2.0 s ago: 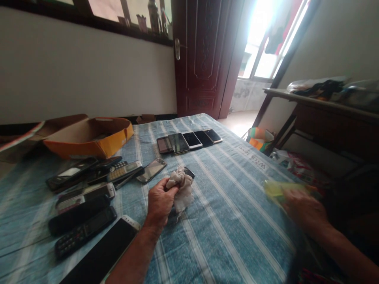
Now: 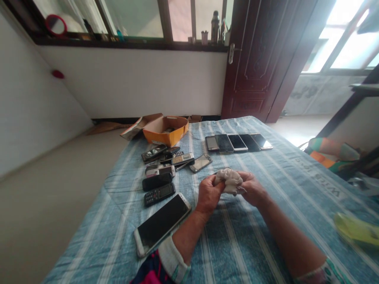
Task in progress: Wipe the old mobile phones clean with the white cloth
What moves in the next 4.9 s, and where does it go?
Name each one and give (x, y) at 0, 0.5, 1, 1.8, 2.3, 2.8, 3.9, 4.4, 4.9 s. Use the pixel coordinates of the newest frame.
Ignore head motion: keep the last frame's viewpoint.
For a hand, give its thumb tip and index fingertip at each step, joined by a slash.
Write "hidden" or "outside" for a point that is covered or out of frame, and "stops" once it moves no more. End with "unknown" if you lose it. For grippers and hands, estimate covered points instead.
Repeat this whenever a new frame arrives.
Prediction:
white cloth: (230, 180) (233, 175) (229, 178) (227, 172) (208, 183) (208, 177) (221, 179) (215, 182) (212, 183)
black smartphone: (226, 176) (222, 175) (221, 180) (217, 182) (222, 178) (222, 178) (215, 181) (221, 178) (222, 179)
left hand: (226, 182)/(225, 183) (224, 181)/(225, 185) (223, 181)/(226, 179) (213, 193)/(211, 177) (208, 194)/(206, 175) (209, 194)/(202, 171) (209, 194)/(207, 174) (207, 195)/(207, 175) (207, 197)/(207, 174)
right hand: (233, 189)/(229, 183) (238, 176)/(236, 168) (230, 182)/(229, 175) (233, 176)/(226, 175) (213, 191)/(207, 193) (207, 186)/(204, 187) (223, 188)/(218, 189) (215, 194)/(212, 197) (211, 194)/(208, 198)

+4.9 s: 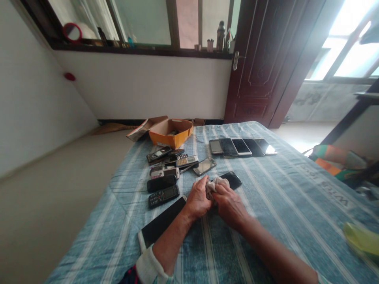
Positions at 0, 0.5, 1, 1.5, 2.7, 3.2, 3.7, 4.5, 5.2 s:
white cloth: (217, 186) (215, 185) (214, 186) (232, 179) (235, 181) (237, 181) (246, 177) (236, 182) (230, 176)
left hand: (211, 200)/(211, 177) (212, 200)/(211, 176) (213, 199)/(209, 177) (217, 196)/(211, 177) (218, 197)/(215, 187) (218, 196)/(215, 187) (216, 196)/(214, 179) stops
right hand: (216, 197)/(212, 202) (216, 199)/(211, 200) (214, 188)/(212, 192) (236, 181)/(231, 183) (238, 183)/(234, 186) (241, 185)/(236, 188) (253, 179)/(243, 173) (239, 186)/(232, 185) (236, 180)/(229, 180)

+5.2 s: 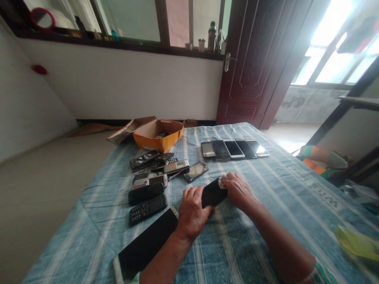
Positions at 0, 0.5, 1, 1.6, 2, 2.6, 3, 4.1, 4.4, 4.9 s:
white cloth: (223, 181) (223, 181) (240, 180) (232, 181) (222, 178) (218, 188) (229, 187) (233, 193) (228, 195) (226, 197)
left hand: (208, 205)/(206, 189) (209, 206)/(206, 190) (209, 205)/(205, 186) (207, 203)/(204, 181) (207, 203)/(203, 181) (206, 203)/(202, 182) (206, 203)/(202, 183) (206, 204)/(203, 187) (205, 202)/(204, 189) (205, 202)/(204, 190)
right hand: (230, 186)/(223, 186) (230, 184)/(224, 185) (246, 182)/(237, 178) (238, 183)/(231, 181) (225, 182)/(222, 182) (216, 197)/(213, 196) (224, 193)/(221, 194) (223, 200)/(217, 199) (218, 206)/(210, 203) (212, 206)/(209, 213)

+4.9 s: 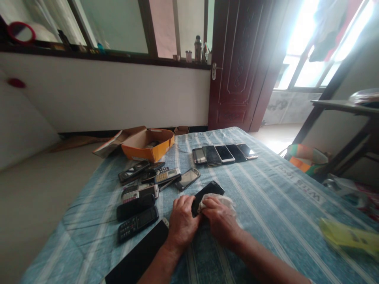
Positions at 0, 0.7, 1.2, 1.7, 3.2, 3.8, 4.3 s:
white cloth: (219, 203) (219, 205) (220, 202) (220, 199) (219, 194) (221, 195) (231, 191)
black smartphone: (205, 196) (206, 196) (205, 198) (204, 198) (200, 202) (200, 203) (203, 202)
left hand: (199, 210)/(197, 199) (194, 210)/(197, 198) (199, 215)/(196, 195) (198, 213)/(196, 195) (198, 214)/(196, 193) (199, 214)/(193, 193) (199, 214)/(190, 193)
right hand: (205, 214)/(203, 222) (204, 213)/(201, 219) (206, 209)/(203, 216) (207, 206)/(204, 212) (200, 201)/(198, 204) (201, 203)/(200, 207) (213, 194)/(208, 198)

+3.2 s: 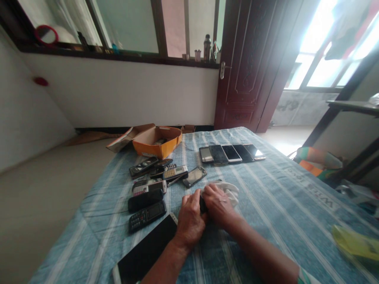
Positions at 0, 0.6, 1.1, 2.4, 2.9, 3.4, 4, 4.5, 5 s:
white cloth: (225, 192) (227, 193) (238, 190) (219, 198) (220, 196) (220, 196) (221, 193) (241, 188) (229, 194)
black smartphone: (206, 199) (206, 200) (209, 199) (212, 192) (212, 192) (212, 192) (207, 196) (210, 198) (206, 200)
left hand: (204, 211)/(202, 190) (205, 211)/(199, 190) (205, 211)/(197, 190) (194, 216)/(196, 187) (194, 214)/(197, 190) (194, 208)/(202, 199) (197, 212)/(195, 189) (203, 212)/(198, 190) (203, 212)/(199, 191)
right hand: (206, 198)/(204, 201) (208, 200)/(206, 204) (219, 192)/(214, 195) (197, 212)/(196, 210) (197, 208)/(195, 207) (197, 207)/(196, 207) (199, 204)/(199, 206) (224, 187)/(219, 190) (208, 201)/(206, 204)

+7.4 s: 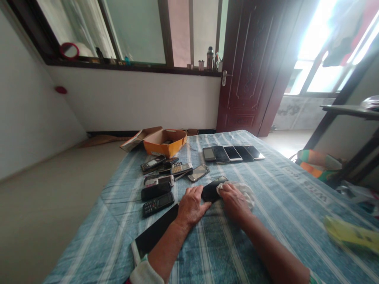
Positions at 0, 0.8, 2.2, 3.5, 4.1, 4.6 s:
white cloth: (242, 194) (234, 197) (234, 201) (241, 197) stops
large white-framed smartphone: (158, 232) (158, 232) (158, 232) (158, 232) (157, 234) (150, 223)
left hand: (208, 203)/(205, 189) (208, 203)/(206, 190) (206, 204)/(206, 192) (206, 207)/(207, 194) (195, 217)/(198, 205) (183, 215)/(188, 207)
right hand: (223, 195)/(217, 196) (216, 200)/(212, 204) (215, 206)/(209, 208) (222, 199)/(217, 201) stops

